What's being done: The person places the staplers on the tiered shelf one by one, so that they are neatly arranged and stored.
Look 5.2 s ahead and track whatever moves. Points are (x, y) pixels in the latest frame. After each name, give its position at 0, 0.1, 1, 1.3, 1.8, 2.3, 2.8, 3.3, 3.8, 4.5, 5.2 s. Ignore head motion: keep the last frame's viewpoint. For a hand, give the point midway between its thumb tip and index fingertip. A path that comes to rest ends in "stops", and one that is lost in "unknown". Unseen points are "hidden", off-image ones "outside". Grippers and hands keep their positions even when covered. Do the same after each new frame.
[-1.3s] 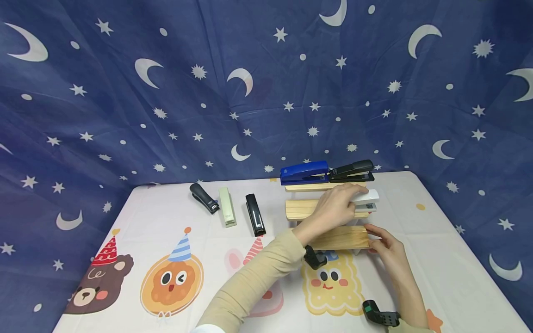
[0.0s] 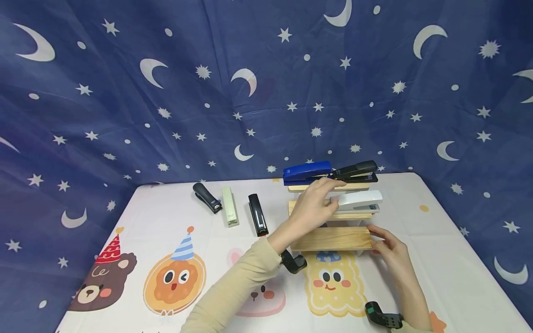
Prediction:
rounded matte black stapler: (207, 197) (207, 197) (207, 197) (207, 197) (207, 197) (207, 197) (206, 196) (207, 196) (206, 195) (196, 197) (197, 200)
left hand: (341, 191) (337, 191) (276, 191) (250, 192) (220, 191) (205, 191) (202, 190) (206, 189) (205, 191) (197, 196) (196, 199)

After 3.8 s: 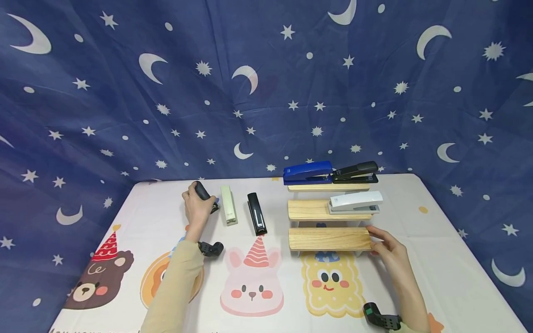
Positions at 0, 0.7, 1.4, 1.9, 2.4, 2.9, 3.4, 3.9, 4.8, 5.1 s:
rounded matte black stapler: (205, 194) (195, 196) (196, 199) (200, 199) (204, 197) (214, 198) (228, 199) (243, 198) (280, 201) (291, 202)
left hand: (204, 189) (196, 194) (195, 198) (198, 198) (202, 195) (212, 196) (225, 197) (242, 197) (278, 199) (290, 201)

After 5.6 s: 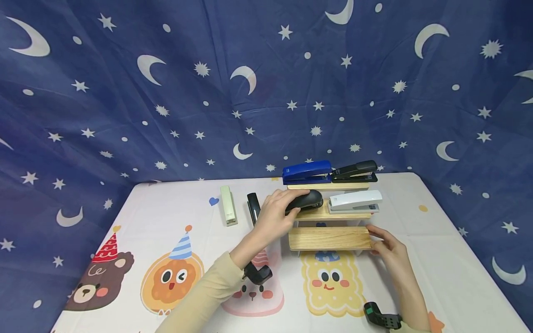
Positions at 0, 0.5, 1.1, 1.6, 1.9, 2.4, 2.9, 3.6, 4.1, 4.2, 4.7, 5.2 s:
left hand: (302, 199) (308, 198) (310, 198) (310, 199) (308, 198) (294, 194) (271, 189) (234, 191) (222, 195) (222, 197) (226, 198) (229, 197)

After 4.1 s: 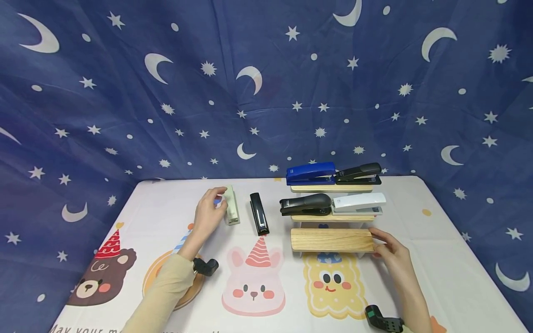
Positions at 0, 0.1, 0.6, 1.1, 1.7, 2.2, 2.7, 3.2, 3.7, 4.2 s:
pale green stapler: (232, 204) (232, 204) (231, 203) (231, 201) (231, 201) (229, 202) (229, 205) (231, 206) (237, 209) (245, 214)
left hand: (226, 195) (225, 196) (230, 198) (232, 197) (231, 197) (230, 200) (228, 204) (230, 206) (236, 209) (244, 213)

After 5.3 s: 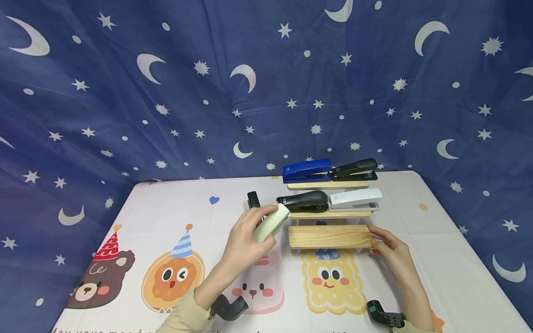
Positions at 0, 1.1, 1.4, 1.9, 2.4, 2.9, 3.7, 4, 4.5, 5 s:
pale green stapler: (272, 223) (324, 230) (334, 231) (347, 230) (360, 230) (363, 231) (363, 229) (361, 229) (354, 230) (354, 230)
left hand: (273, 223) (326, 230) (335, 231) (348, 231) (359, 230) (361, 230) (361, 229) (358, 227) (347, 227) (328, 227)

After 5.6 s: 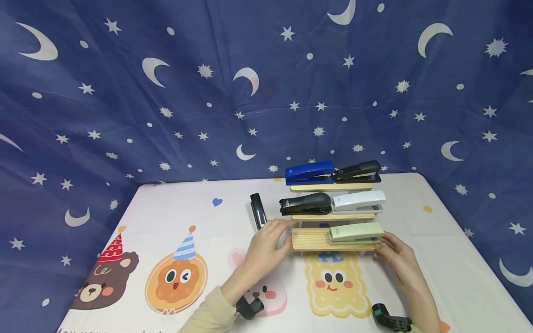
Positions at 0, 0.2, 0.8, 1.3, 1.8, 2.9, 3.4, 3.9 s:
slim glossy black stapler: (259, 211) (259, 211) (259, 211) (258, 212) (257, 210) (252, 209) (246, 203) (248, 198)
left hand: (292, 229) (278, 226) (259, 209) (256, 205) (258, 206) (253, 209) (246, 203) (247, 199)

